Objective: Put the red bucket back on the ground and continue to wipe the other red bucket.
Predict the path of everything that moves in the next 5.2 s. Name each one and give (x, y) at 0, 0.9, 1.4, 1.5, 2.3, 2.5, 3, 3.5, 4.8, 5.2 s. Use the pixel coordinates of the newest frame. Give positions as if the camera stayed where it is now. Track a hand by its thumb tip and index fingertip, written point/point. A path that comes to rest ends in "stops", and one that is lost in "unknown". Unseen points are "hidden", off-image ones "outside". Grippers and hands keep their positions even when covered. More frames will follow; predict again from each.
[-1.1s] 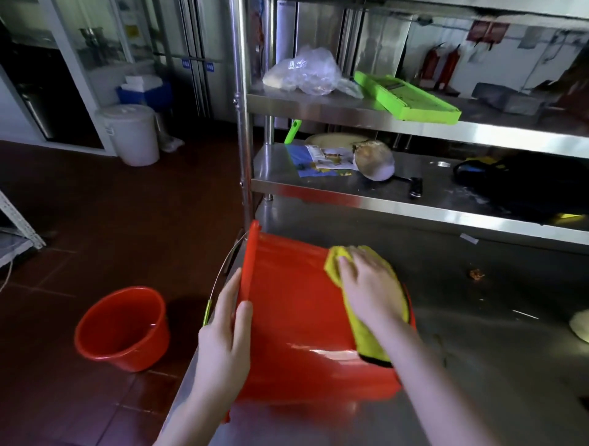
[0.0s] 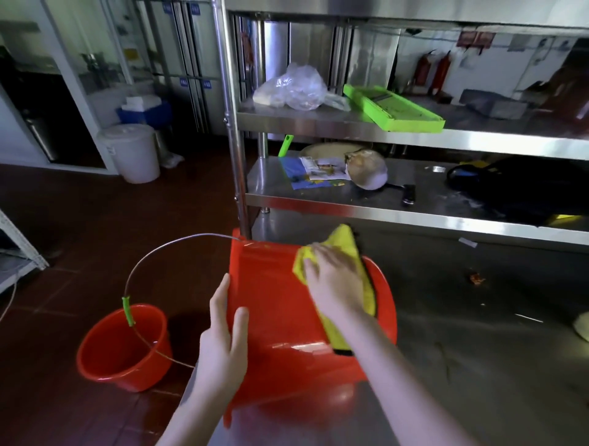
red plastic bucket: (304, 322) (296, 332) (289, 341) (287, 340) (270, 305) (269, 302) (231, 275) (254, 279) (75, 307) outside
yellow cleaning cloth: (339, 285) (292, 298) (364, 305) (343, 286) (283, 267) (269, 284) (325, 386) (321, 372) stops
left hand: (240, 308)/(225, 274) (223, 298)/(217, 276) (211, 284)/(203, 267) (209, 288)/(207, 270) (190, 279)/(195, 263) (191, 267)/(195, 254) (179, 235)/(171, 214) (294, 280)/(293, 236) (15, 380)/(1, 369) outside
right hand: (307, 259)/(311, 246) (242, 281)/(250, 260) (339, 260)/(341, 268) (317, 251)/(318, 261) (251, 240)/(252, 234) (232, 285)/(232, 256) (312, 360)/(306, 340) (323, 248)/(362, 209) (146, 306)/(146, 291) (78, 320)/(87, 304)

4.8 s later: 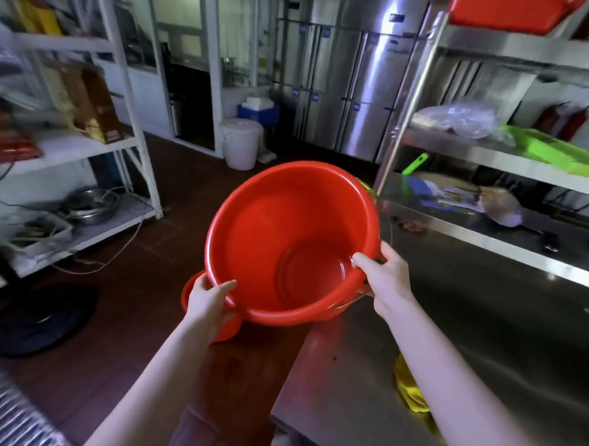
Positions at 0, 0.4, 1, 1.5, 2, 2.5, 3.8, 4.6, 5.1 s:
red plastic bucket: (294, 245) (216, 255) (208, 340) (218, 378) (235, 354) (237, 352) (255, 362) stops
red plastic bucket: (210, 308) (210, 308) (210, 308) (210, 308) (210, 308) (210, 308) (218, 290) (263, 296) (293, 307)
left hand: (235, 283)/(219, 273) (159, 285)/(144, 272) (162, 356)/(152, 340) (172, 389)/(171, 386) (203, 367)/(198, 364) (207, 362)/(202, 353) (198, 306)/(190, 299) (238, 300)/(235, 291) (265, 310)/(265, 300)
right hand: (352, 259)/(354, 248) (260, 258)/(264, 249) (248, 347)/(261, 333) (250, 393)/(262, 375) (263, 369)/(278, 357) (249, 385)/(254, 378) (229, 306)/(231, 299) (268, 315)/(273, 315) (292, 331)/(300, 328)

